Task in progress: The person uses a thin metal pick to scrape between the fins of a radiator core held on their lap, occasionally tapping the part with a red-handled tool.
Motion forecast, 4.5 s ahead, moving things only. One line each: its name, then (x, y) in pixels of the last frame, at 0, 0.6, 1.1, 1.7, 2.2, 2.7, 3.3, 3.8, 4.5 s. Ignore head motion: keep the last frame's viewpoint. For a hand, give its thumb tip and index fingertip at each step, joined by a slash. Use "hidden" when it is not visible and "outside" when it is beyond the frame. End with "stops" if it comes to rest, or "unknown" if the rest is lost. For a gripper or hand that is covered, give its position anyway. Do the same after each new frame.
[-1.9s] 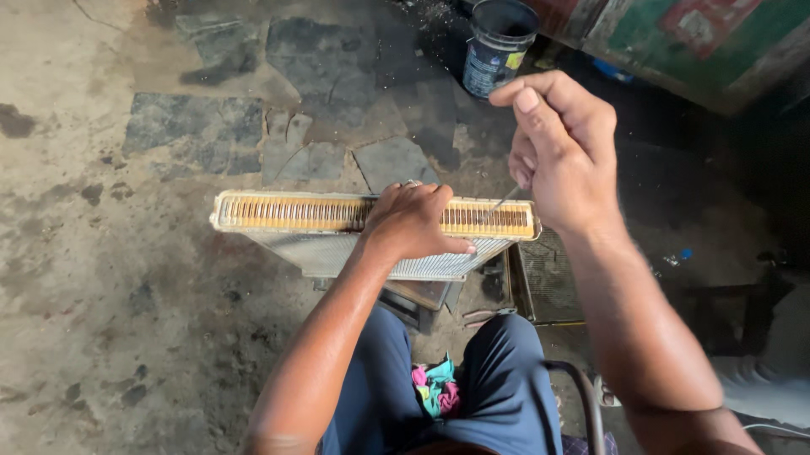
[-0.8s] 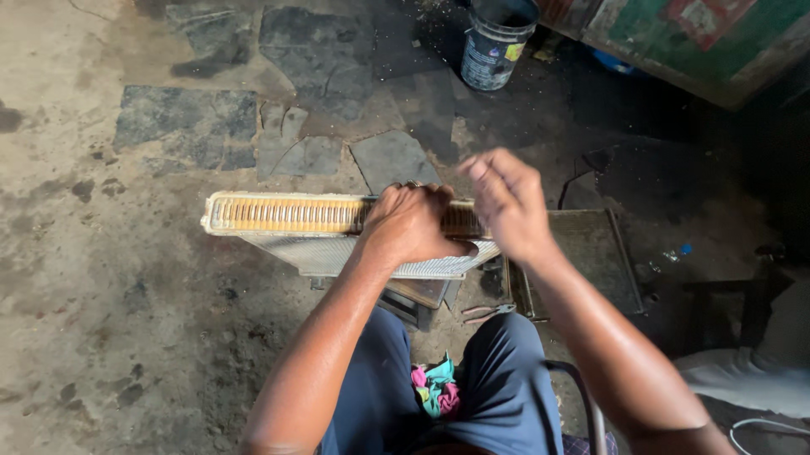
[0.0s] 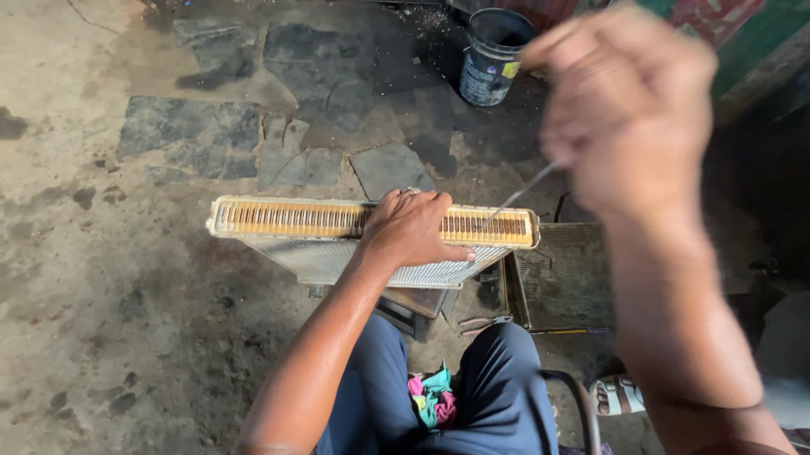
thin metal rod with red handle: (523, 191) (555, 178) (584, 155) (563, 170) (560, 169) (561, 169) (510, 182) (482, 212) (509, 190)
right hand: (570, 34)/(542, 57) (712, 12)/(658, 85) (758, 33)/(721, 112) (752, 20)/(730, 113) (744, 22)/(725, 111) (746, 14)/(726, 114) (583, 28)/(547, 65) (475, 130)/(467, 146) (542, 80)/(519, 98)

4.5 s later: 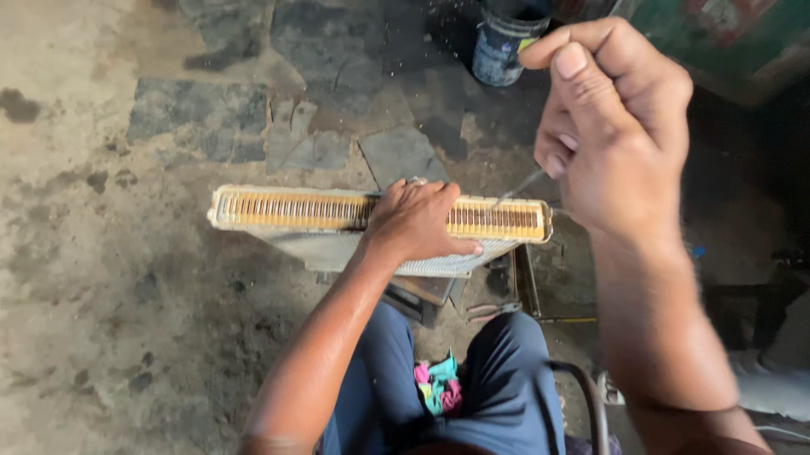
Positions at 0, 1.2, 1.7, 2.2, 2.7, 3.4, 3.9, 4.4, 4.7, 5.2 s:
thin metal rod with red handle: (520, 186) hidden hidden hidden hidden (509, 200) (504, 204) (500, 207) stops
left hand: (476, 258)/(449, 208) (472, 261)/(454, 229) (474, 257)/(456, 219) (476, 254)/(452, 208) (478, 256)/(453, 209) (476, 251)/(450, 205) (475, 252)/(455, 210) (476, 251)/(449, 207) (474, 254)/(456, 216) (471, 258)/(448, 212)
right hand: (559, 64)/(533, 84) (465, 169)/(464, 177) (468, 156)/(460, 166) (518, 110)/(505, 121) (503, 141)/(489, 146) (519, 97)/(504, 111) (463, 155)/(453, 161) (500, 133)/(484, 139) (462, 159)/(450, 165) (491, 136)/(474, 148)

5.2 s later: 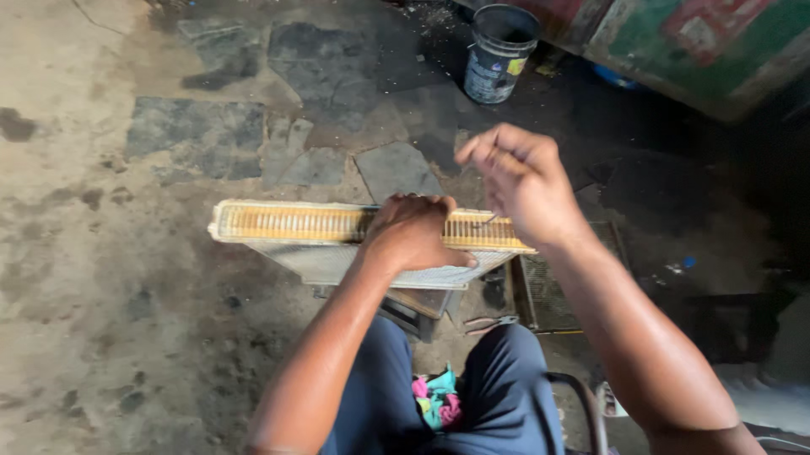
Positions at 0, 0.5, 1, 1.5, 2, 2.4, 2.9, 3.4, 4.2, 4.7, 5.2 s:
thin metal rod with red handle: (489, 221) (490, 221) (491, 222) (492, 222) (484, 219) (599, 157) (581, 187) (579, 187) (582, 188) (581, 190) (492, 222)
right hand: (483, 151)/(468, 163) (495, 147)/(480, 157) (468, 178)/(458, 186) (482, 153)/(476, 165) (478, 144)/(465, 149) (747, 58)/(734, 64) (753, 46)/(743, 108) (753, 45)/(736, 103) (778, 49)/(739, 100) (746, 52)/(738, 88) (478, 146)/(463, 150)

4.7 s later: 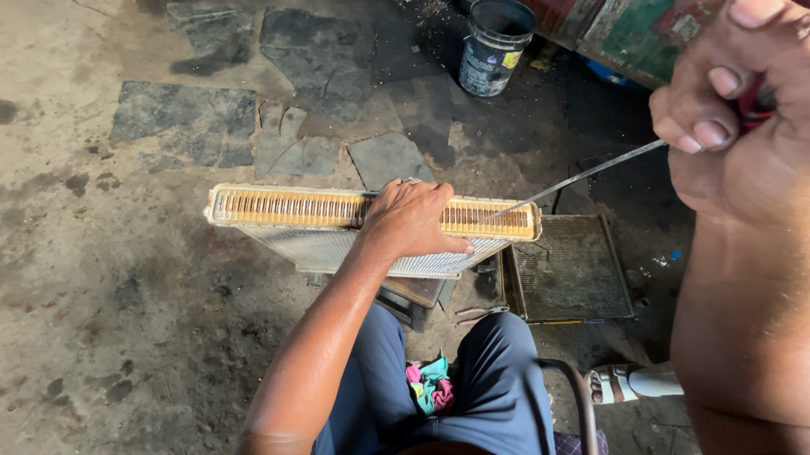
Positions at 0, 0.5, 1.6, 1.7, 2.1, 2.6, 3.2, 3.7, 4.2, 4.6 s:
thin metal rod with red handle: (582, 174) (492, 208) hidden hidden (486, 194) hidden hidden hidden hidden hidden
left hand: (467, 253)/(438, 207) (469, 253)/(440, 210) (471, 253)/(440, 209) (471, 254)/(453, 207) (480, 231)/(458, 173) (526, 132)/(508, 183) (593, 150)/(546, 184) (646, 110)/(579, 170) (542, 153)/(514, 189) (559, 138)/(523, 179)
right hand: (747, 36)/(739, 71) (480, 132)/(466, 135) (465, 125)/(468, 149) (466, 152)/(456, 161) (480, 252)/(482, 195) (480, 245)/(488, 213) (478, 233)/(477, 199) (483, 232)/(469, 176) (483, 246)/(476, 199) (482, 236)/(475, 197)

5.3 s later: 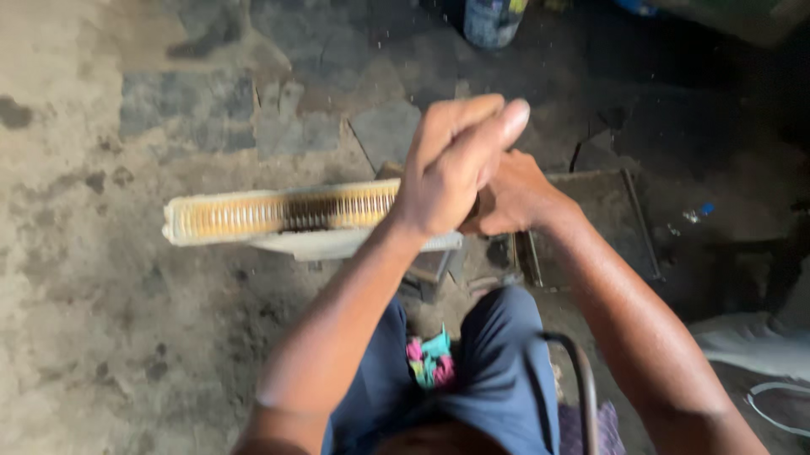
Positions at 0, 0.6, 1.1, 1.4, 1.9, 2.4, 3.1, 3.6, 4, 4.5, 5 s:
radiator core: (347, 216) (347, 217) (354, 229) (353, 221) (352, 221) (349, 227) (350, 234) (352, 220) stops
left hand: (506, 129)/(471, 178) (505, 139)/(472, 184) (504, 141)/(480, 183) (494, 141)/(472, 184) (512, 126)/(483, 174) (502, 124)/(485, 171) (512, 138)/(483, 183) (500, 151)/(500, 183) (508, 121)/(480, 177) (513, 125)/(486, 170) (494, 147)/(491, 182)
right hand: (467, 234)/(456, 186) (468, 228)/(461, 186) (465, 227)/(456, 179) (470, 234)/(463, 185) (465, 222)/(458, 180) (466, 222)/(460, 178) (468, 229)/(456, 182) (476, 229)/(470, 193) (472, 226)/(461, 174) (471, 215)/(458, 178) (474, 227)/(465, 186)

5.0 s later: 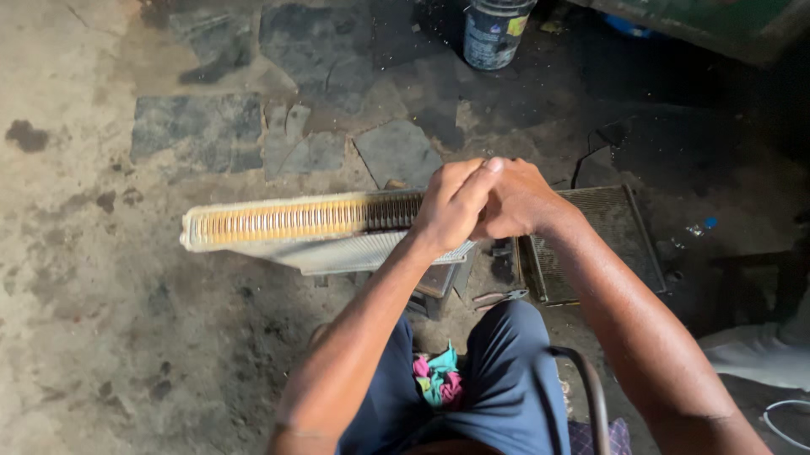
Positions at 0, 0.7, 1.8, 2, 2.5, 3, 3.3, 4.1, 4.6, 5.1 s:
left hand: (499, 159)/(496, 192) (504, 152)/(495, 185) (497, 146)/(489, 189) (503, 157)/(502, 182) (491, 132)/(484, 183) (516, 140)/(495, 175) (505, 168)/(503, 193) (504, 167)/(500, 192) (505, 167)/(498, 194) (502, 129)/(490, 176)

